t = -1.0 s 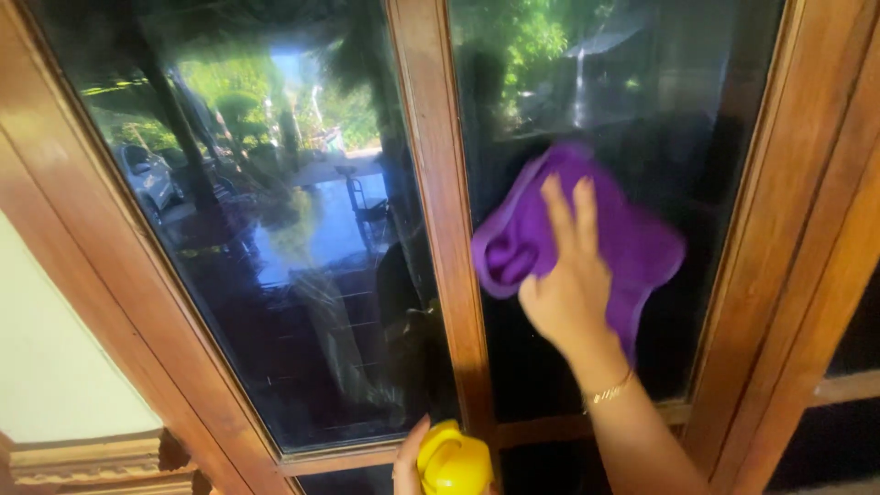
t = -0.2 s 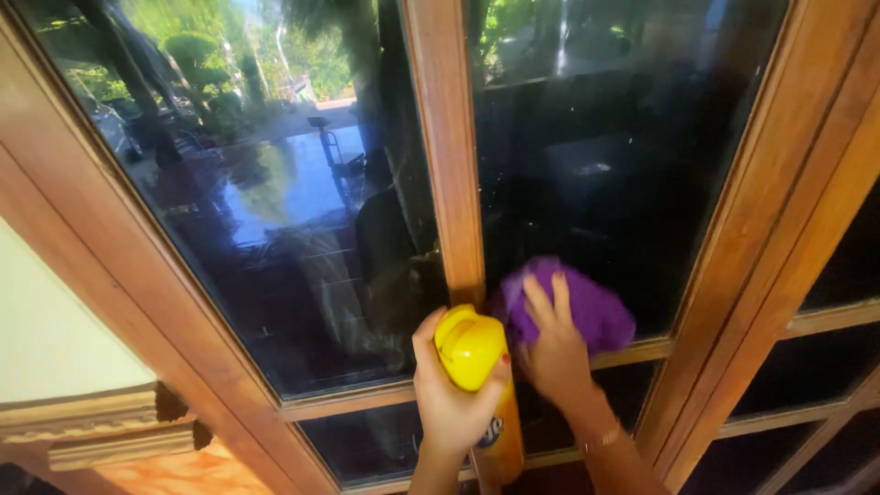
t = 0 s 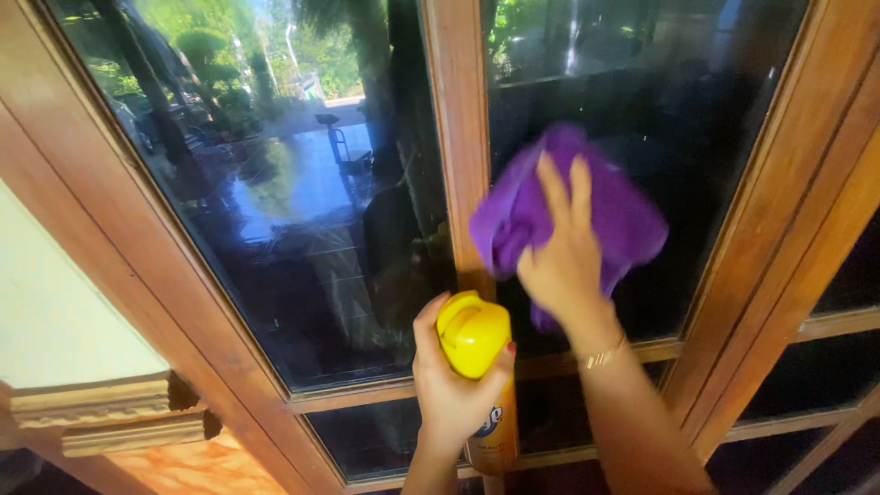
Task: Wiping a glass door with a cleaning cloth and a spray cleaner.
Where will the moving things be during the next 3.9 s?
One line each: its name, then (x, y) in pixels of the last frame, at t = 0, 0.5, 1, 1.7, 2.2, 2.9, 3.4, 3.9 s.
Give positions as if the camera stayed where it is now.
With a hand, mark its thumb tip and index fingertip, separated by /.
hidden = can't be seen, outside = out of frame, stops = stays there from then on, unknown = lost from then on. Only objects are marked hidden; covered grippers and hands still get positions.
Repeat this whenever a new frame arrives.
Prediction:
purple cleaning cloth: (568, 220) (575, 128) (590, 280) (610, 259) (675, 245) (630, 120) (654, 127) hidden
yellow spray can: (483, 382) (474, 324) (492, 304) (479, 309) (470, 308) stops
left hand: (507, 343)/(448, 297) (498, 280)/(443, 230) (518, 259)/(463, 210) (501, 260)/(449, 214) (495, 260)/(441, 212) (491, 261)/(439, 214) (493, 266)/(443, 217) (494, 268)/(448, 216)
right hand: (525, 231)/(547, 159) (523, 134)/(565, 63) (543, 284)/(558, 250) (663, 210)/(621, 196) (715, 205)/(686, 190) (625, 140)/(610, 90) (629, 100)/(681, 40) unknown

